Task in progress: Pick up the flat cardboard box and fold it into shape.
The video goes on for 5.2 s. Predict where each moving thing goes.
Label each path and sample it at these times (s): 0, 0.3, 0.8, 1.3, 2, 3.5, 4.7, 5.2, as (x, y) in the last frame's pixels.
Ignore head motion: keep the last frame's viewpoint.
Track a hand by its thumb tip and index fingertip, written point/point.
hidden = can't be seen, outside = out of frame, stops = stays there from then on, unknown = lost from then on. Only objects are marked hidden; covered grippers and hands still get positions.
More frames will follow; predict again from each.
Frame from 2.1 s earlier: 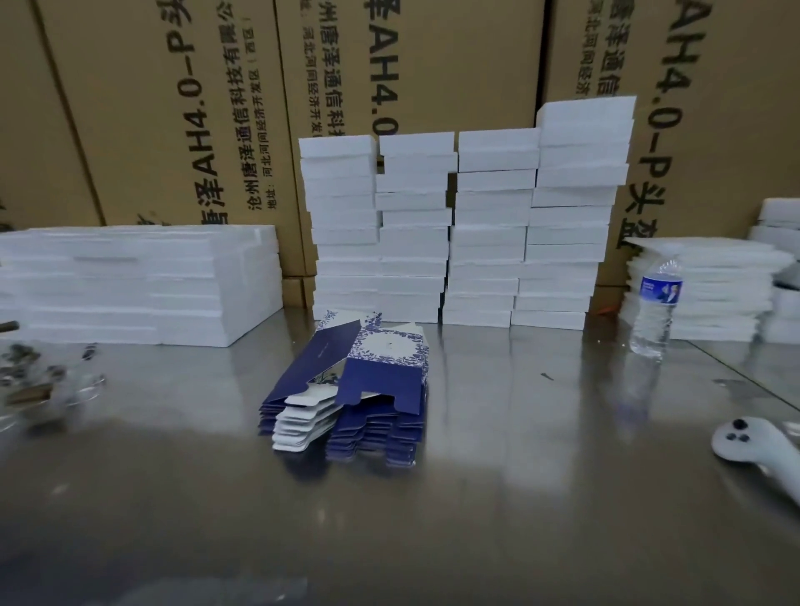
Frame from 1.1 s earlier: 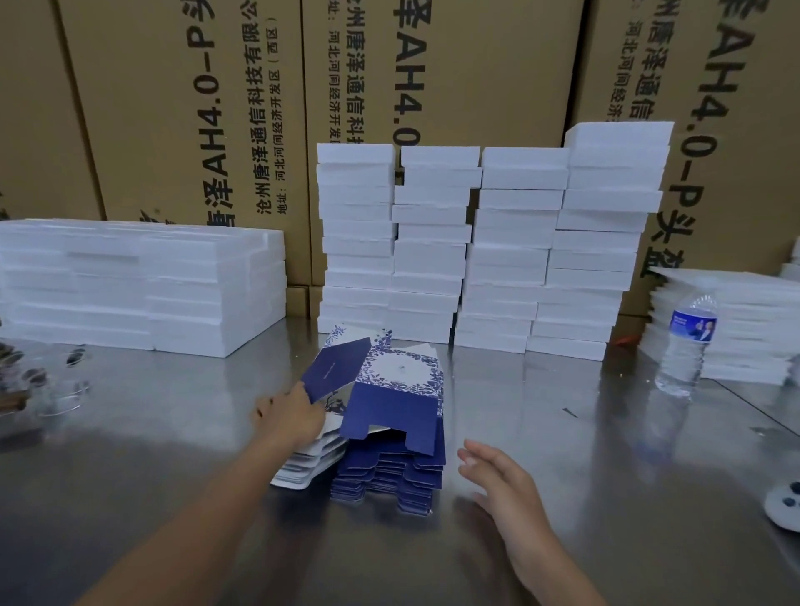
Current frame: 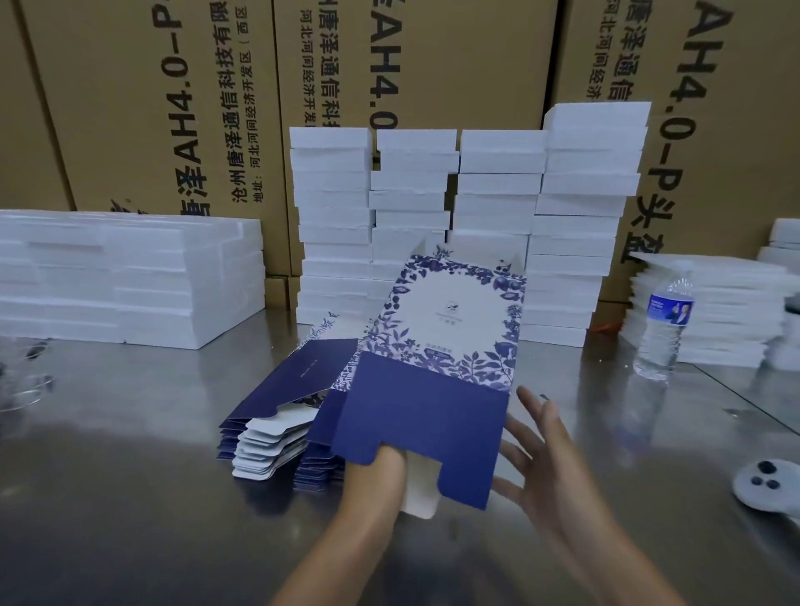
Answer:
blue and white floral cardboard box: (431, 369) (484, 399) (499, 391) (490, 388) (499, 410) (463, 447) (480, 475) (475, 465)
left hand: (383, 434)/(397, 433) (456, 421)/(435, 391) (464, 471)/(411, 386) (460, 483)/(436, 382) (482, 520)/(449, 400) (362, 397)/(369, 433) (356, 396)/(367, 399) unknown
right hand: (542, 404)/(508, 379) (514, 436)/(489, 410) (545, 428)/(509, 412) (543, 420)/(493, 407) (548, 426)/(557, 389) (539, 446)/(522, 454) (592, 431)/(579, 461) unknown

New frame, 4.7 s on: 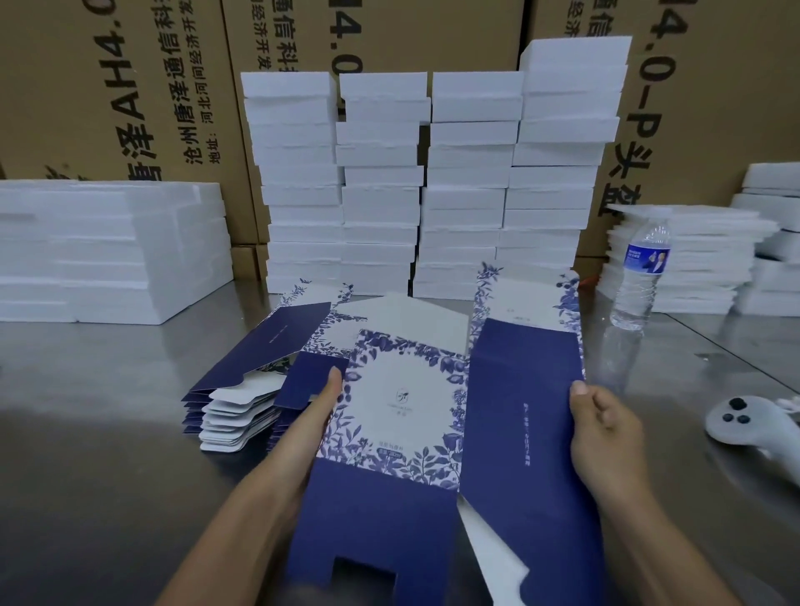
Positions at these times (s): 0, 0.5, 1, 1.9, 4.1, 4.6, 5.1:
blue and white floral cardboard box: (460, 431) (454, 422) (447, 411) (432, 391) (494, 362) (480, 362) (445, 383)

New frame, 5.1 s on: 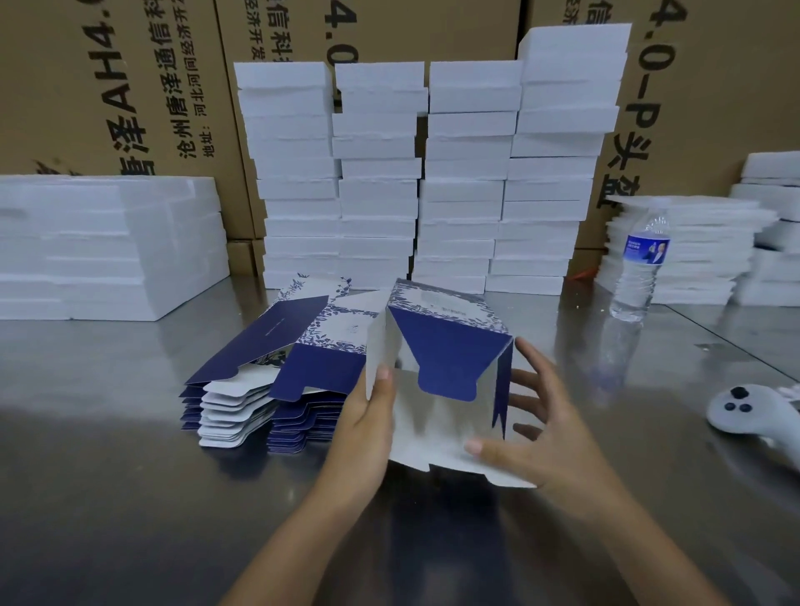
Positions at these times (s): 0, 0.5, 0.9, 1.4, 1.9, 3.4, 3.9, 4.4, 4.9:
blue and white floral cardboard box: (448, 375) (477, 365) (457, 370) (453, 369) (447, 376) (488, 395) (472, 391) (480, 400) (473, 401)
left hand: (390, 364)/(406, 371) (402, 439)/(408, 345) (429, 409)/(405, 356) (410, 381)/(399, 345) (432, 373)/(373, 303) (433, 381)/(428, 333) (420, 372)/(414, 323) (469, 407)/(425, 344) (453, 394)/(417, 346)
right hand: (463, 453)/(501, 341) (533, 368)/(509, 392) (515, 374)/(494, 413) (530, 368)/(488, 388) (504, 388)/(484, 358) (513, 382)/(546, 358) (501, 385)/(558, 309) (535, 358)/(543, 358) (538, 364)/(524, 350)

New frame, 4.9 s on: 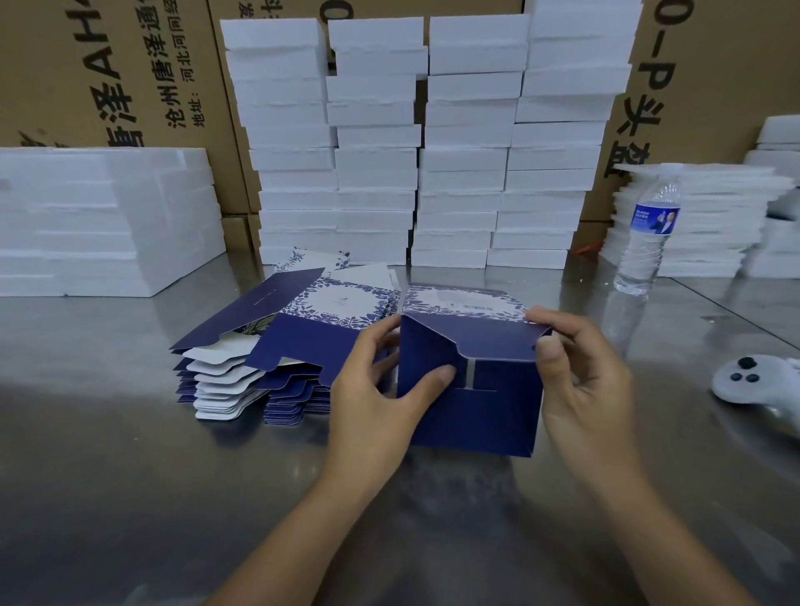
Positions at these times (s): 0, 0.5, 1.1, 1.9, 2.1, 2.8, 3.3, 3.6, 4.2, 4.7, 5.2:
blue and white floral cardboard box: (472, 369) (469, 368) (464, 363) (466, 377) (464, 374) (479, 323) (469, 339) (482, 318) (482, 327) (466, 336) (513, 350)
left hand: (452, 362)/(415, 313) (450, 375)/(393, 290) (444, 361)/(416, 310) (432, 351)/(412, 308) (431, 348)/(410, 322) (456, 350)/(435, 313) (381, 322)/(388, 319) (404, 319)/(393, 289) (471, 364)/(412, 273) (418, 339)/(401, 271) (442, 393)/(430, 333)
right hand: (542, 328)/(527, 316) (488, 365)/(525, 307) (472, 365)/(525, 322) (557, 327)/(518, 303) (555, 324)/(516, 306) (479, 380)/(538, 325) (515, 424)/(544, 299) (462, 428)/(550, 318) (456, 404)/(533, 311) (528, 333)/(523, 298) (439, 409)/(454, 408)

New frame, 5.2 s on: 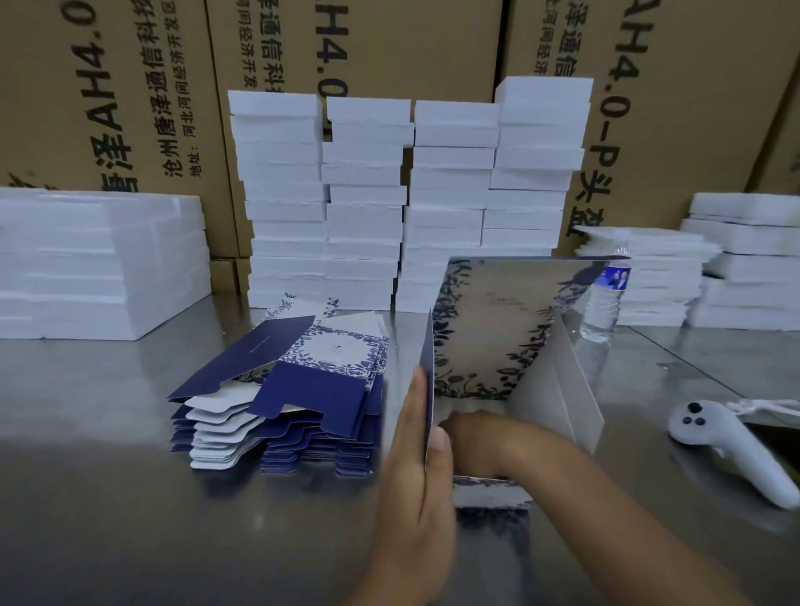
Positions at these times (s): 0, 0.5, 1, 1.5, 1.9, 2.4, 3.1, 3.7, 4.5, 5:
blue and white floral cardboard box: (500, 400) (505, 393) (467, 385) (482, 394) (471, 403) (470, 406) (471, 426) (468, 427) (477, 430) (486, 431)
left hand: (446, 442)/(432, 388) (442, 415)/(432, 348) (428, 394)/(403, 336) (468, 429)/(433, 347) (446, 405)/(418, 336) (466, 413)/(413, 336) (446, 410)/(411, 342) (456, 406)/(403, 336) (417, 374)/(440, 322) (422, 380)/(421, 327)
right hand: (431, 454)/(444, 453) (423, 427)/(433, 447) (603, 330)/(606, 301) (533, 361)/(495, 344) (494, 395)/(491, 378) (514, 372)/(523, 405) (498, 359)/(520, 375) (501, 401)/(488, 357) (506, 393)/(502, 348) (520, 409)/(504, 344)

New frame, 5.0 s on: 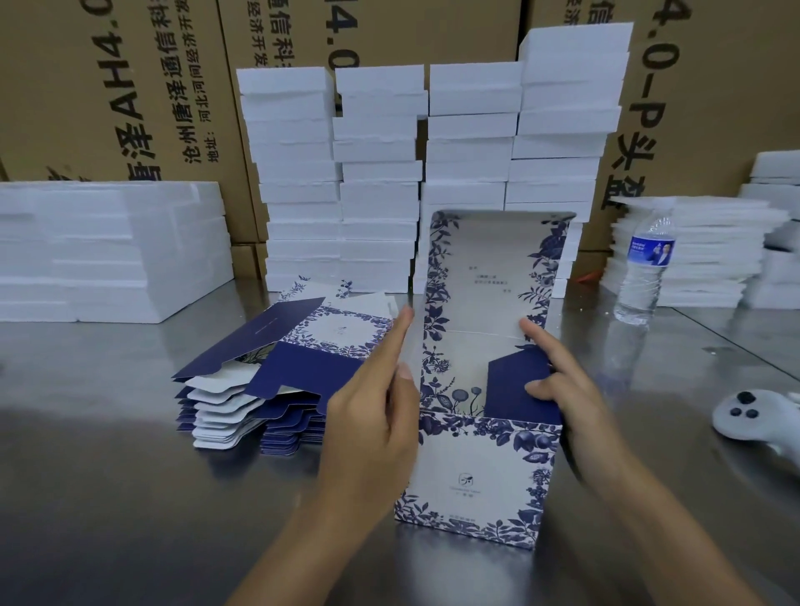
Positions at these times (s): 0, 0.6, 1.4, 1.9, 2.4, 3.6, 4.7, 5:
blue and white floral cardboard box: (484, 419) (478, 427) (466, 427) (470, 426) (470, 432) (475, 434) (479, 455) (479, 456)
left hand: (411, 360)/(409, 302) (400, 361)/(418, 313) (406, 391)/(401, 350) (408, 348)/(395, 333) (401, 354)/(402, 331) (403, 347)/(410, 316) (427, 380)/(444, 341) (423, 376)/(463, 353)
right hand: (525, 395)/(510, 323) (515, 400)/(502, 311) (516, 397)/(499, 325) (519, 401)/(488, 342) (516, 399)/(490, 343) (531, 361)/(523, 326) (527, 376)/(501, 350) (530, 373)/(475, 368)

